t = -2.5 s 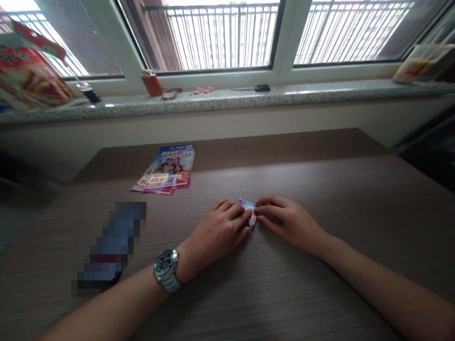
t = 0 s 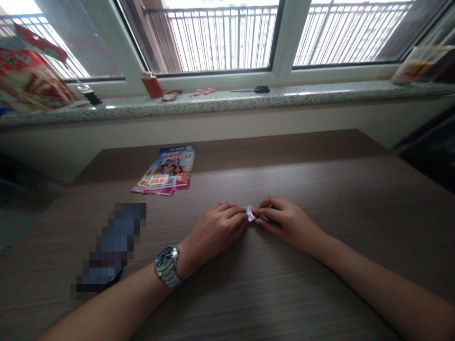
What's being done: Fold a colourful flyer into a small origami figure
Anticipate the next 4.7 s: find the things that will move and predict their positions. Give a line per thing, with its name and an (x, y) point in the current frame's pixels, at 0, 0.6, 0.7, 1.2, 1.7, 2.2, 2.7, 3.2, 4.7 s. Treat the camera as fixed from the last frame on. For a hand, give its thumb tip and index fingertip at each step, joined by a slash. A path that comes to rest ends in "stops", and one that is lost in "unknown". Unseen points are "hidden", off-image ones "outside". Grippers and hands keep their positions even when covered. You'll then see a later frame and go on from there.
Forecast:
small folded colourful flyer: (250, 214) (250, 215) (250, 216) (253, 216) (254, 215) (252, 213) (248, 210) (244, 207) (253, 213)
left hand: (247, 224)/(251, 219) (247, 223)/(250, 216) (247, 222)/(249, 217) (244, 221)/(249, 214) (246, 224)/(252, 213) (246, 222)/(251, 213) (244, 218)/(251, 207) (241, 216)/(249, 201) (243, 220)/(256, 209)
right hand: (258, 220)/(250, 215) (257, 222)/(249, 215) (257, 222)/(249, 214) (257, 221)/(250, 211) (256, 220)/(256, 212) (259, 217)/(260, 209) (258, 228)/(247, 216) (258, 228)/(243, 215) (263, 211)/(260, 203)

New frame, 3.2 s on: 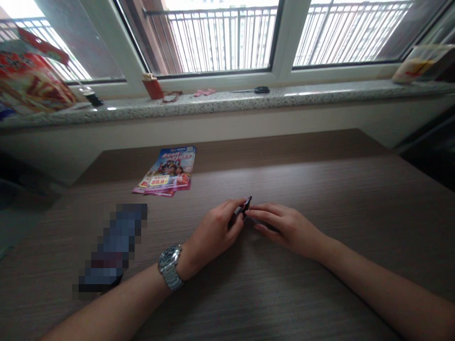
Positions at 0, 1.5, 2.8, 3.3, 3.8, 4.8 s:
small folded colourful flyer: (245, 207) (254, 214) (252, 219) (251, 217) (253, 216) (253, 222)
left hand: (242, 216)/(250, 202) (243, 221)/(257, 209) (251, 215)/(249, 212) (249, 213)/(246, 211) (251, 214)/(248, 214) (252, 217)/(251, 220)
right hand: (259, 229)/(244, 215) (264, 212)/(261, 204) (259, 222)/(255, 211) (257, 226)/(254, 217) stops

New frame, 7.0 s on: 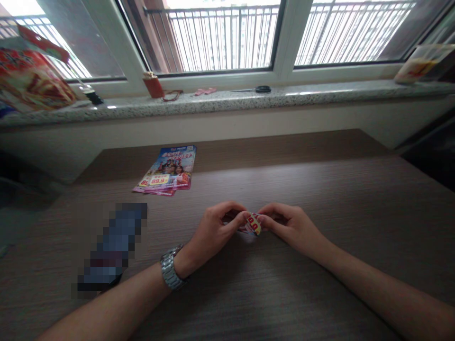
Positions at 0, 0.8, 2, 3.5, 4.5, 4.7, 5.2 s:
small folded colourful flyer: (252, 224) (253, 224) (256, 216) stops
right hand: (258, 219)/(256, 222) (259, 218)/(258, 225) (263, 210)/(262, 218) (260, 214)/(262, 216) (261, 213)/(261, 216) (260, 213)/(261, 216) (258, 219)/(258, 221)

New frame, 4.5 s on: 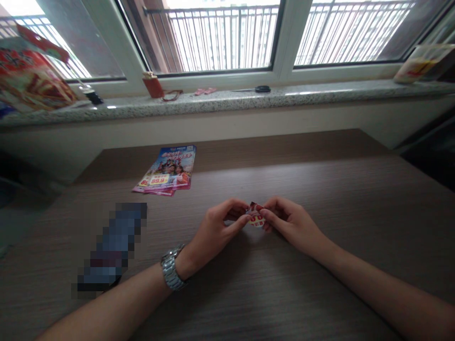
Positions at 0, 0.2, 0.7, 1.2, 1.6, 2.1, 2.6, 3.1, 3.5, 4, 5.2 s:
small folded colourful flyer: (256, 215) (256, 215) (255, 218) (256, 216) (254, 214) (255, 214) (254, 213) (257, 215) (258, 219) (253, 223) (250, 227)
left hand: (252, 218)/(252, 212) (251, 218)/(251, 212) (252, 219)/(252, 213) (251, 218)/(251, 221) (249, 215)/(247, 223) (250, 216)/(247, 223) (248, 214)/(246, 222) (251, 229)/(261, 219) (247, 225)/(256, 220) (248, 220)/(250, 221) (248, 216)/(247, 223)
right hand: (260, 212)/(261, 215) (260, 212)/(260, 216) (258, 218)/(258, 221) (259, 216)/(256, 217) (259, 217)/(254, 215) (259, 215)/(259, 222) (263, 210)/(260, 221) (263, 208)/(259, 221) (263, 211)/(262, 230) (260, 219)/(257, 220) (257, 221)/(253, 223)

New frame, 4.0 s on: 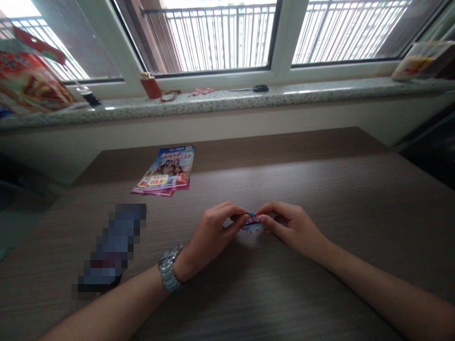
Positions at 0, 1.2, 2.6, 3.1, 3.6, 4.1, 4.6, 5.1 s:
left hand: (247, 219)/(249, 220) (247, 216)/(246, 222) (250, 229)/(258, 219) (249, 225)/(256, 212) (250, 228)/(253, 220) (250, 227)/(256, 220) (250, 226)/(250, 222) (246, 220)/(244, 218)

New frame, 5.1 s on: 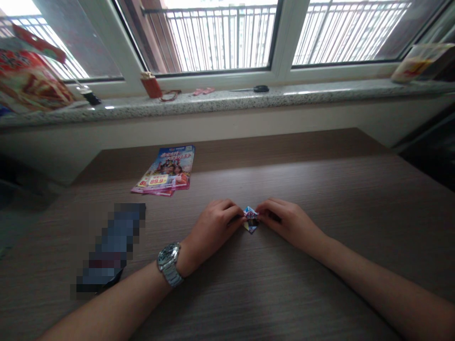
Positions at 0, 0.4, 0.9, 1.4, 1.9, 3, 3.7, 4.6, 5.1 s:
left hand: (246, 220)/(244, 218) (245, 217)/(244, 217) (245, 215)/(245, 213) (246, 217)/(249, 212) (248, 221)/(252, 216) (248, 221)/(248, 216) (249, 221)/(248, 216) (251, 214)/(251, 212) (248, 212)/(247, 215)

